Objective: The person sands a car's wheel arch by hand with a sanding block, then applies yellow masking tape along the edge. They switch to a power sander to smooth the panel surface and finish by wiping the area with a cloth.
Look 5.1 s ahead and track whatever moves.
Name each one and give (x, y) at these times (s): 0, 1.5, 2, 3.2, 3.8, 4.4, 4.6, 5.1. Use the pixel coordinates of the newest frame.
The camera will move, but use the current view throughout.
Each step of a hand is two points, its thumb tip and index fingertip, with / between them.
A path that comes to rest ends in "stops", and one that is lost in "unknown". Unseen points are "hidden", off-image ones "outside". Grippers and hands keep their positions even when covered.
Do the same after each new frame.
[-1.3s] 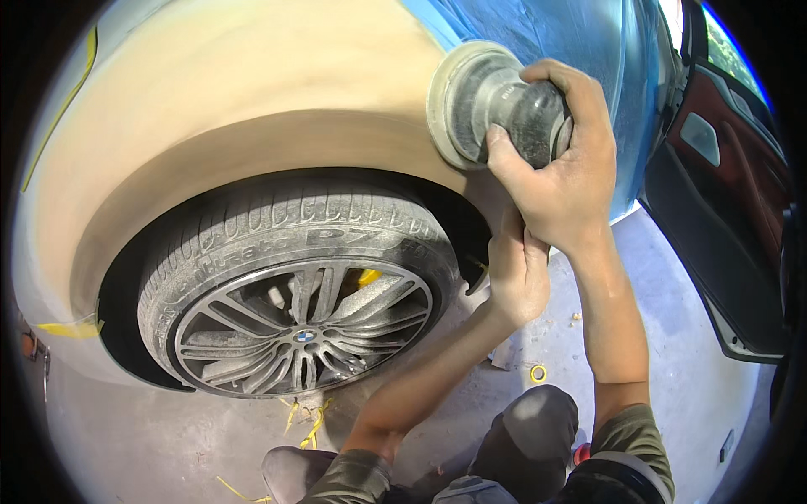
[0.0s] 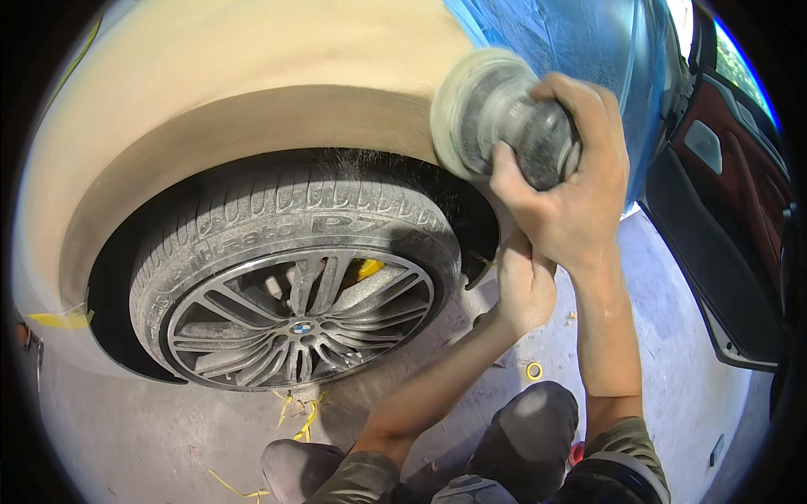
grey and black orbital power sander: (507, 123) (517, 153) (489, 76) (507, 108) (520, 125) (513, 128) (547, 161) (404, 79)
left hand: (540, 229)/(548, 211) (539, 254)/(542, 231) (529, 201)/(535, 186) (539, 225)/(540, 211) (543, 234)/(542, 215) (540, 253)/(542, 226) (553, 251)/(552, 225) (529, 251)/(520, 233)
right hand: (515, 144)/(542, 85) (518, 175)/(547, 126) (493, 100)/(527, 35) (503, 124)/(532, 69) (526, 148)/(558, 101) (525, 153)/(552, 105) (545, 179)/(575, 139) (482, 119)/(501, 52)

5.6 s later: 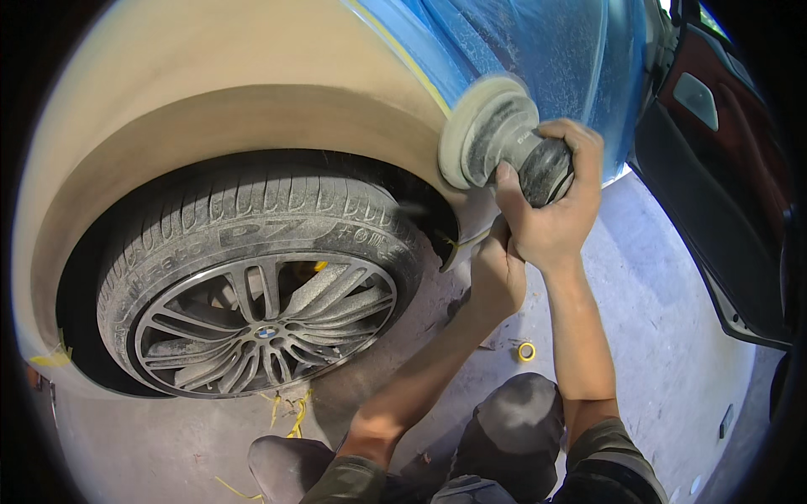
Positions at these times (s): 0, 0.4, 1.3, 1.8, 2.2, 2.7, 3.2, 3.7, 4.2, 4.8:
grey and black orbital power sander: (508, 142) (294, 36) (228, 65) (501, 135) (379, 60) (491, 135) (333, 57) (501, 144) (395, 60) (515, 166)
left hand: (513, 231)/(515, 208) (476, 195)/(478, 191) (459, 215)/(459, 195) (517, 226)/(520, 197) (490, 217)/(491, 199) (516, 228)/(519, 212) (484, 220)/(485, 206) (517, 228)/(523, 210) (500, 210)/(487, 189) (517, 240)/(521, 224)
right hand: (505, 168)/(539, 127) (380, 61)/outside (387, 106)/(380, 17) (497, 154)/(527, 106) (391, 91)/(387, 1) (491, 156)/(517, 107) (395, 87)/(391, 1) (502, 165)/(531, 125) (430, 100)/(451, 19) (512, 183)/(540, 149)

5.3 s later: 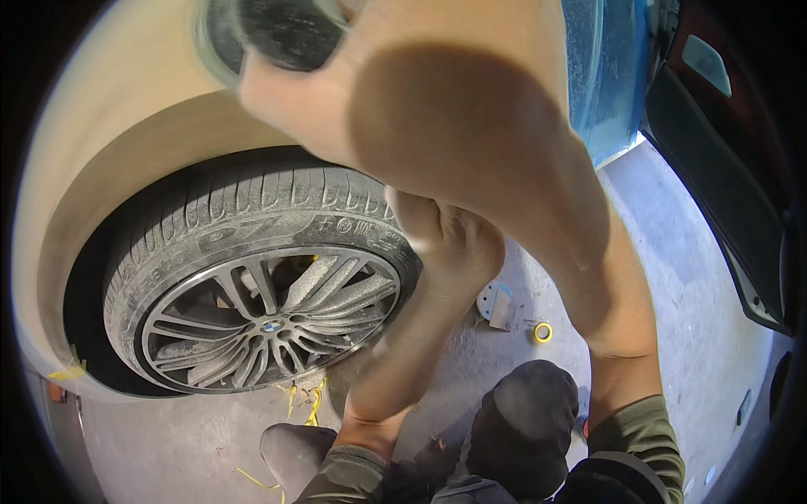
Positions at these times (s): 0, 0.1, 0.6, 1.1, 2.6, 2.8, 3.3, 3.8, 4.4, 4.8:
grey and black orbital power sander: (275, 30) (295, 30) (510, 136) (337, 34) (519, 170) (504, 142) (416, 65) (515, 169) (543, 126) (536, 187)
left hand: (475, 177)/(477, 161) (474, 177)/(479, 160) (526, 216)/(530, 202) (484, 169)/(490, 166) (524, 232)/(522, 227) (521, 225)/(519, 214) (503, 198)/(499, 188) (514, 241)/(513, 234) (517, 215)/(512, 205) (500, 265)/(501, 244)
right hand: (368, 46)/outside (384, 45)/outside (510, 155)/(537, 110) (363, 70)/(390, 26) (517, 181)/(545, 151) (506, 165)/(536, 129) (430, 99)/(468, 23) (515, 187)/(547, 159) (535, 139)/(586, 110) (530, 203)/(572, 197)

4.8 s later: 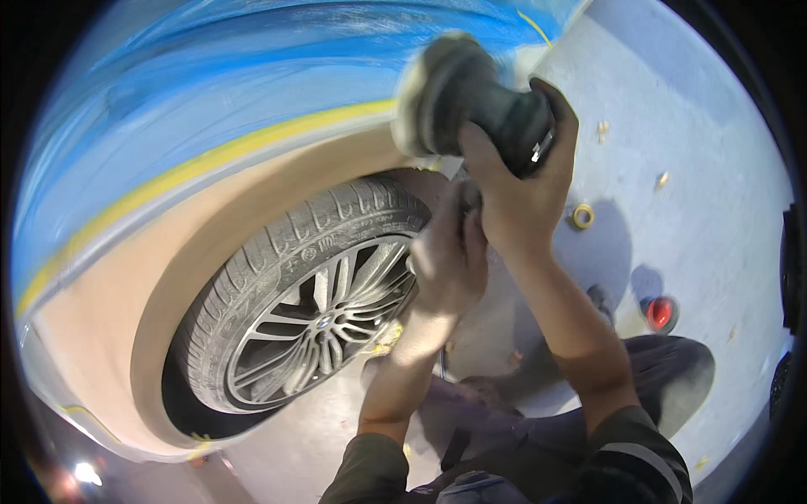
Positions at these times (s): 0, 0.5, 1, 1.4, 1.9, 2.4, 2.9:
grey and black orbital power sander: (477, 107) (420, 190) (398, 173) (268, 217) (351, 208) (381, 183) (416, 173)
left hand: (474, 211)/(468, 185) (423, 276)/(419, 260) (403, 267)/(398, 252) (329, 312)/(323, 295) (395, 310)/(371, 276) (394, 289)/(388, 266) (412, 270)/(405, 250)
right hand: (470, 139)/(529, 98) (425, 213)/(470, 172) (396, 195)/(444, 151) (280, 293)/(308, 205) (360, 247)/(411, 176) (376, 210)/(426, 151) (413, 191)/(451, 153)

